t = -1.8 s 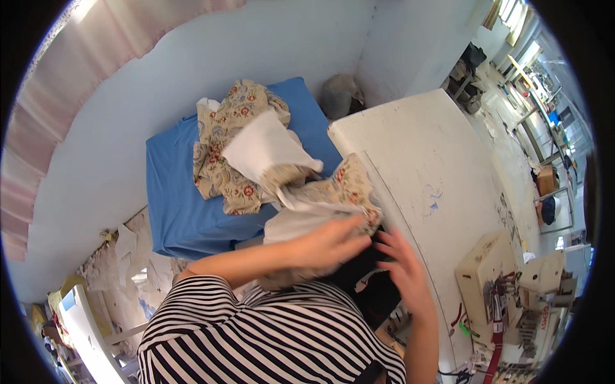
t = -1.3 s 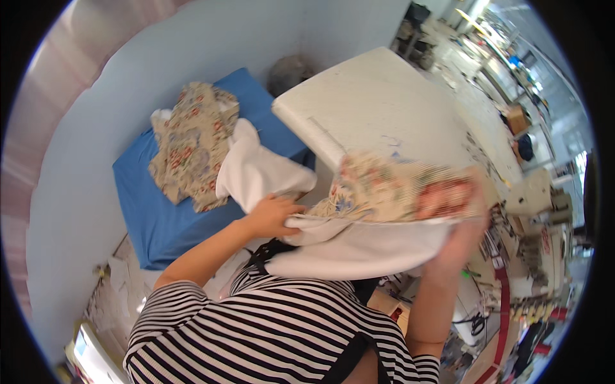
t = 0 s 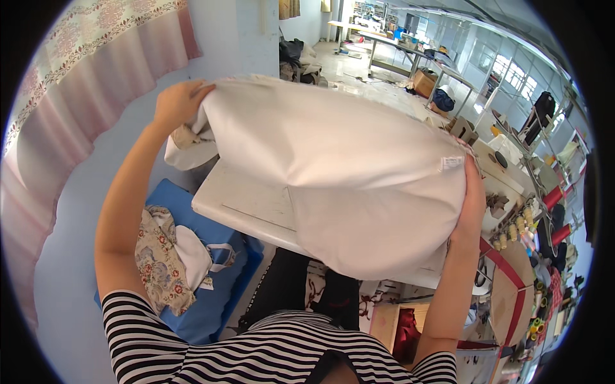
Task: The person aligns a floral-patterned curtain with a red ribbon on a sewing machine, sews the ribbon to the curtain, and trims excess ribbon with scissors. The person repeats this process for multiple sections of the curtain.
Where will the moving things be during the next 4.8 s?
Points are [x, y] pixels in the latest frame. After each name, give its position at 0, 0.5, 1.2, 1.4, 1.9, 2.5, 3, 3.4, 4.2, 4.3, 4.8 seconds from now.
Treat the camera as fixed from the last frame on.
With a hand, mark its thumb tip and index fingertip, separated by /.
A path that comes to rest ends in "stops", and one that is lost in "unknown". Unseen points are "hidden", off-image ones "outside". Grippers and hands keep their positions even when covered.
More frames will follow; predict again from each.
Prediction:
floral fabric piece with white lining: [336, 168] [311, 182] [312, 196] [313, 195] [311, 187] [350, 214] [340, 196] [341, 195] [343, 191] [342, 187] [347, 199]
left hand: [210, 88]/[201, 85] [245, 99]/[242, 91] [317, 168]/[327, 158] [308, 141]/[324, 131] [325, 101]/[333, 104] [377, 185]/[391, 174] [390, 210]/[397, 201] [394, 207]/[397, 201] [391, 201]/[394, 195] [390, 198]/[393, 192] [384, 272]/[383, 260]
right hand: [465, 156]/[445, 148] [367, 121]/[370, 114] [305, 201]/[334, 172] [330, 195]/[337, 167] [315, 217]/[306, 203] [378, 234]/[378, 225] [394, 230]/[384, 227] [401, 231]/[390, 226] [397, 231]/[388, 229] [397, 229]/[386, 230] [384, 233]/[381, 240]

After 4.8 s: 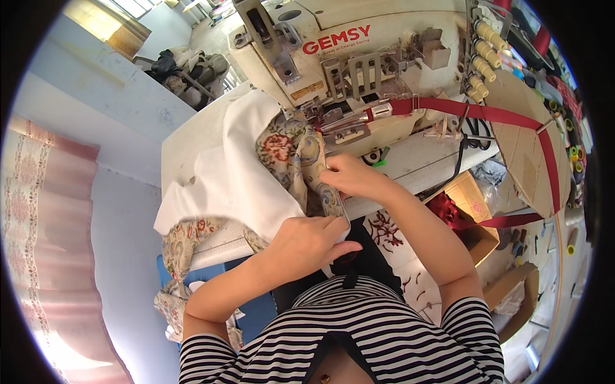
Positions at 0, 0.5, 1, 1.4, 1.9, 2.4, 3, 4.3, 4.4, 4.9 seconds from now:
floral fabric piece with white lining: [245, 187] [233, 184] [238, 178] [236, 176] [239, 177] [240, 186] stops
left hand: [340, 230]/[329, 219] [280, 146]/[280, 130] [308, 156]/[310, 145] [306, 153]/[311, 143] [258, 157]/[262, 145] [321, 206]/[326, 193] [362, 228]/[365, 216] [369, 264]/[362, 245] [360, 257]/[352, 245] [356, 257]/[357, 235]
right hand: [323, 177]/[328, 184] [333, 172]/[320, 179] [332, 174]/[316, 178] [328, 169]/[313, 175] [337, 161]/[326, 174] [392, 191]/[383, 198] [401, 208]/[392, 209] [356, 266]/[368, 243] [346, 267]/[356, 243] [439, 234]/[432, 232]

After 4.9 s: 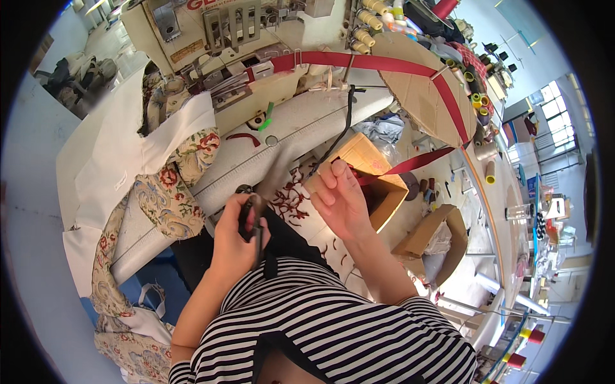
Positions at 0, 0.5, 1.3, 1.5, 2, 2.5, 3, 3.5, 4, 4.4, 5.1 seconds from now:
black-handled scissors: [258, 204] [277, 210] [281, 207] [282, 208] [283, 208] [259, 209] [269, 213] stops
left hand: [262, 223]/[257, 198] [267, 223]/[257, 189] [270, 216]/[264, 184] [263, 217]/[264, 184] [267, 216]/[264, 187] [251, 221]/[247, 192] [252, 228]/[251, 192] [254, 232]/[252, 191] [255, 235]/[251, 194] [254, 234]/[249, 201] [253, 224]/[247, 195]
right hand: [344, 175]/[336, 174] [330, 181]/[318, 186] [331, 182]/[309, 191] [328, 181]/[312, 194] [334, 188]/[324, 199] [326, 188]/[312, 185] [319, 193]/[306, 188] [318, 196]/[308, 188] stops

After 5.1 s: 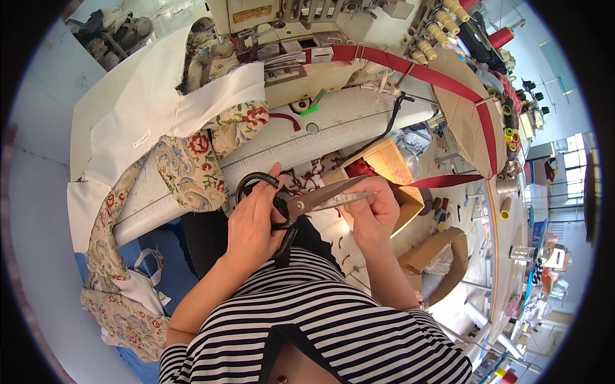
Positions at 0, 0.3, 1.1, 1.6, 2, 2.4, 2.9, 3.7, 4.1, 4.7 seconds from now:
black-handled scissors: [298, 205] [299, 207] [301, 208] [298, 206] [282, 197] [285, 201] [293, 207] stops
right hand: [353, 198]/[348, 187] [354, 199]/[349, 189] [354, 200]/[351, 190] [352, 197]/[348, 186] [362, 182]/[347, 179] [374, 184]/[359, 189] [376, 175]/[359, 187] [355, 195]/[344, 197] stops

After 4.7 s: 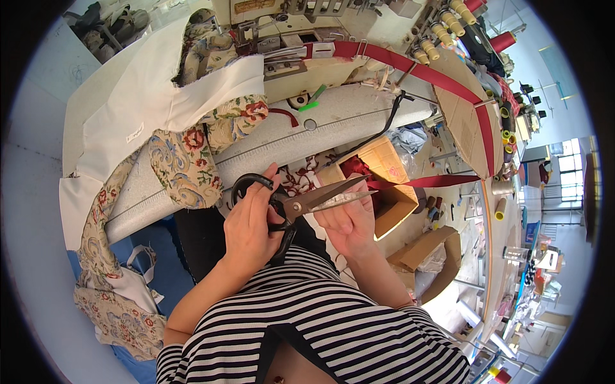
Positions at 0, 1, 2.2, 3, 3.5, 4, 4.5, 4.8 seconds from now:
left hand: [268, 211]/[274, 180] [272, 214]/[275, 180] [271, 217]/[275, 194] [262, 216]/[272, 190] stops
right hand: [353, 197]/[345, 194] [353, 190]/[345, 189] [362, 182]/[346, 188] [354, 199]/[342, 192] stops

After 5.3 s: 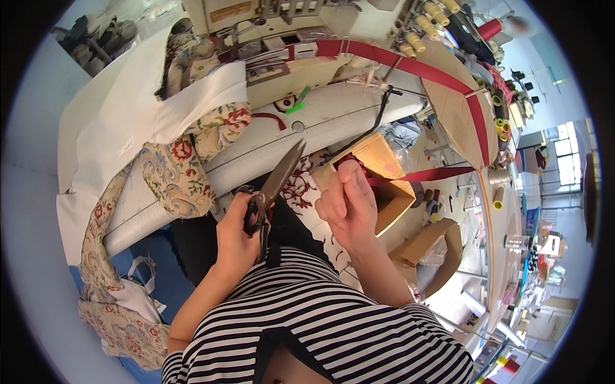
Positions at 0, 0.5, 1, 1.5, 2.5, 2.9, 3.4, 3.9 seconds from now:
black-handled scissors: [263, 200] [270, 204] [271, 203] [271, 204] [275, 215] [285, 216] stops
left hand: [260, 213]/[263, 199] [262, 217]/[265, 203] [260, 217]/[264, 203] [260, 220]/[265, 204] [258, 226]/[264, 201] [259, 223]/[268, 196] [253, 224]/[264, 196] [258, 229]/[263, 194]
right hand: [355, 174]/[344, 179] [364, 165]/[354, 185] [359, 173]/[348, 180] [358, 178]/[351, 181] [354, 185]/[346, 182] [350, 194]/[343, 190] [343, 202]/[339, 195] [343, 202]/[340, 199]

